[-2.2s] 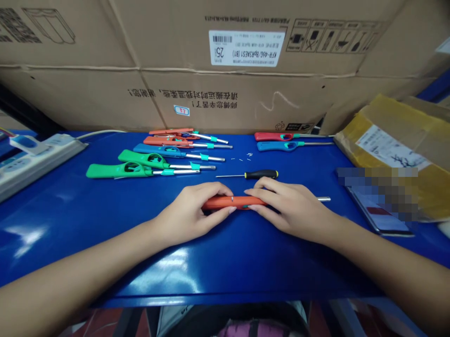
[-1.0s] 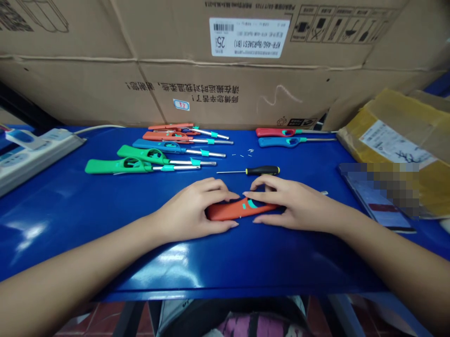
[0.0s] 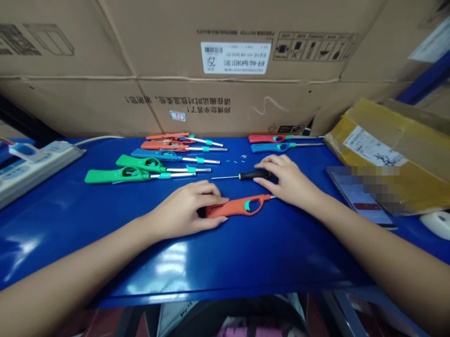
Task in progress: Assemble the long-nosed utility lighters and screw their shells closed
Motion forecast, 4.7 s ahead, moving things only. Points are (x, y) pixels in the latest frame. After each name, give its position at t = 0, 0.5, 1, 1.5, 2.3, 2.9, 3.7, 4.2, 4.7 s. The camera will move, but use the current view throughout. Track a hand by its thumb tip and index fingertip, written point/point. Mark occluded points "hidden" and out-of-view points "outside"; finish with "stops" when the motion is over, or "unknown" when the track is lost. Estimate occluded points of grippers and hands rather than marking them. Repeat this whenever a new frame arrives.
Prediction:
black and yellow screwdriver: (246, 176) (285, 135) (285, 144) (273, 160) (269, 174) (264, 165) (254, 174) (249, 179) (251, 177)
small silver screw: hidden hidden (232, 159) (214, 165) (214, 177) (220, 181) (208, 170) stops
left hand: (223, 218)/(231, 205) (226, 170)/(227, 166) (235, 156)/(231, 153) (217, 164)/(215, 167) (217, 182)/(222, 174) (213, 182)/(220, 177) (205, 171)/(208, 169) stops
right hand: (257, 178)/(255, 169) (300, 131)/(296, 139) (302, 134)/(301, 143) (286, 148)/(287, 156) (277, 159)/(280, 165) (282, 155)/(274, 151) (267, 174)/(261, 168) (264, 183)/(256, 175) (265, 180)/(258, 174)

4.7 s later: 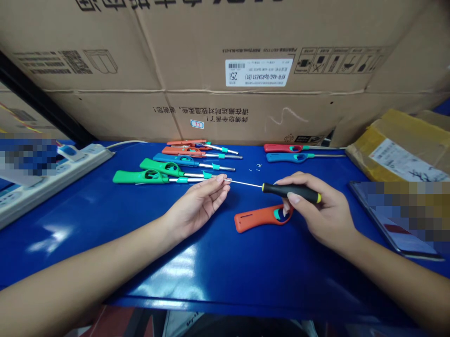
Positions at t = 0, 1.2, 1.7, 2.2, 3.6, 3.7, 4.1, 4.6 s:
orange utility lighter: (271, 214) (271, 214) (274, 214) (263, 218) (259, 219) stops
black and yellow screwdriver: (271, 188) (277, 184) (313, 170) (267, 194) (261, 205) (261, 204) (248, 203) (234, 202)
small silver screw: (229, 180) (230, 176) (257, 191) (235, 228) hidden hidden hidden hidden
left hand: (224, 180)/(225, 176) (215, 172)/(229, 174) (247, 231)/(256, 216) (248, 237)/(252, 219) (249, 237)/(255, 219) (249, 236)/(255, 218) (249, 236)/(254, 223) (248, 235)/(250, 224)
right hand: (287, 192)/(278, 185) (293, 186)/(288, 178) (348, 151)/(327, 155) (273, 163)/(272, 173) (265, 188)/(264, 192) (264, 188)/(259, 183) (271, 195)/(241, 166) (233, 205)/(212, 191)

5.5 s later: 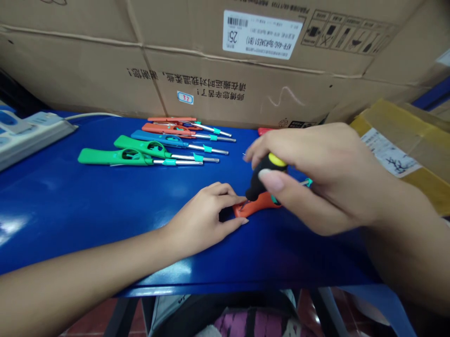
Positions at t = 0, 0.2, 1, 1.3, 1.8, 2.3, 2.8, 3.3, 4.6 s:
orange utility lighter: (264, 201) (264, 203) (246, 212) (237, 209) (267, 201) (275, 194) (263, 202) (248, 209) (248, 210)
black and yellow screwdriver: (259, 182) (255, 191) (260, 177) (264, 182) (266, 185) (260, 186) (259, 186) (265, 184) (258, 187)
right hand: (254, 181)/(254, 172) (248, 182)/(255, 174) (247, 186)/(249, 171) (251, 195)/(250, 175) (274, 176)/(242, 175) (249, 201)/(247, 181) (265, 189)/(231, 178) (252, 190)/(247, 172) (255, 196)/(228, 176)

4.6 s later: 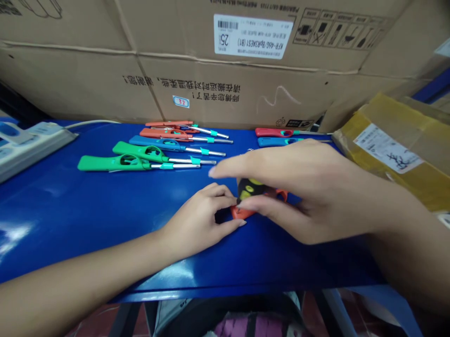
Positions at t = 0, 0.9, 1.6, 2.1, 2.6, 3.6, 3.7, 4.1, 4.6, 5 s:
orange utility lighter: (245, 212) (261, 206) (263, 207) (265, 204) (240, 209) (250, 183) (251, 182) (249, 182) (253, 178) (281, 125)
black and yellow screwdriver: (249, 189) (244, 175) (247, 179) (258, 186) (261, 157) (262, 162) stops
left hand: (243, 220)/(245, 211) (243, 221)/(246, 208) (245, 220)/(247, 210) (240, 220)/(246, 206) (241, 231)/(240, 202) (245, 188)/(244, 211) (246, 189)/(245, 209) (248, 192)/(241, 211) (249, 187)/(240, 205) (272, 133)/(272, 129)
right hand: (242, 200)/(217, 180) (246, 185)/(216, 159) (246, 194)/(241, 173) (254, 163)/(259, 164) (273, 157)/(268, 148) (302, 127)/(292, 136) (296, 133)/(286, 139) (267, 160)/(257, 167) (272, 153)/(259, 165) (273, 165)/(268, 165)

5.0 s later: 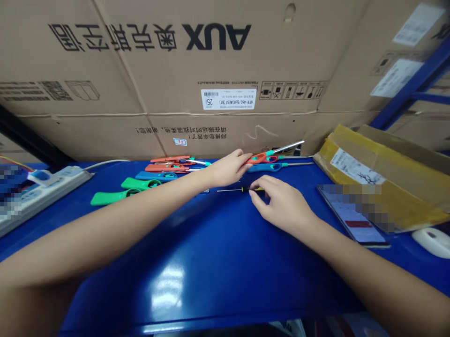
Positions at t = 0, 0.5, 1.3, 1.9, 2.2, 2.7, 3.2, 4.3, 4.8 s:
orange utility lighter: (257, 158) (268, 160) stops
green utility lighter body: (123, 196) (123, 196) (129, 198) (196, 228) (239, 256) (228, 257) (232, 258) (229, 249) (231, 247)
green lighter shell cover: hidden hidden hidden hidden (239, 243) (220, 217) stops
teal lighter trigger: hidden hidden hidden hidden hidden (245, 247) (245, 224) (243, 212) (243, 212)
metal nozzle tube with wires: hidden hidden hidden hidden hidden (279, 249) (279, 249) hidden (266, 237)
clear lighter fuel tank: hidden hidden hidden hidden hidden (208, 263) hidden (215, 236) (211, 230)
left hand: (252, 164)/(253, 160) (264, 164)/(266, 155) (134, 205)/(146, 188) (203, 238)/(206, 208) (249, 256)/(247, 228) (210, 204)/(211, 204) (223, 270)/(216, 256) (224, 244)/(220, 235) (221, 233)/(222, 226)
right hand: (254, 192)/(251, 192) (251, 201)/(248, 189) (242, 214)/(237, 206) (234, 233)/(233, 220) (251, 253)/(269, 249) (246, 220)/(249, 214) (247, 230)/(246, 226) (248, 251)/(257, 247) (261, 245)/(254, 253)

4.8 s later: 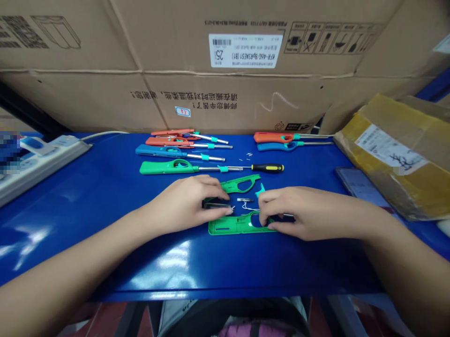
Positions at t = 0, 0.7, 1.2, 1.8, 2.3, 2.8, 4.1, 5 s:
green utility lighter body: (240, 226) (248, 224) (247, 226) (247, 226) (247, 226) (235, 218) (240, 219) (240, 219)
teal lighter trigger: (261, 191) (261, 191) (254, 186) (258, 183) (259, 184) (259, 184) (263, 182) (271, 177)
metal nozzle tube with wires: (283, 217) (286, 192) (273, 194) (273, 194) (276, 193) (283, 203) (315, 204) (315, 204)
clear lighter fuel tank: (221, 207) (223, 209) (223, 209) (218, 209) (217, 199) (224, 196) hidden hidden
small black piezo igniter: (245, 199) (245, 199) (245, 199) (245, 199) (245, 199) (245, 199) hidden (258, 203)
left hand: (230, 211)/(231, 204) (232, 231)/(233, 211) (220, 199)/(223, 201) (230, 207)/(231, 207) (233, 209)/(234, 200) (228, 229)/(231, 213) (251, 188)/(256, 187) (267, 209)/(264, 207)
right hand: (274, 225)/(266, 233) (279, 194)/(278, 196) (262, 189)/(257, 182) (262, 185)/(268, 184) (268, 195)/(270, 197) (280, 201)/(284, 202) (265, 190)/(263, 182) (269, 184)/(266, 176)

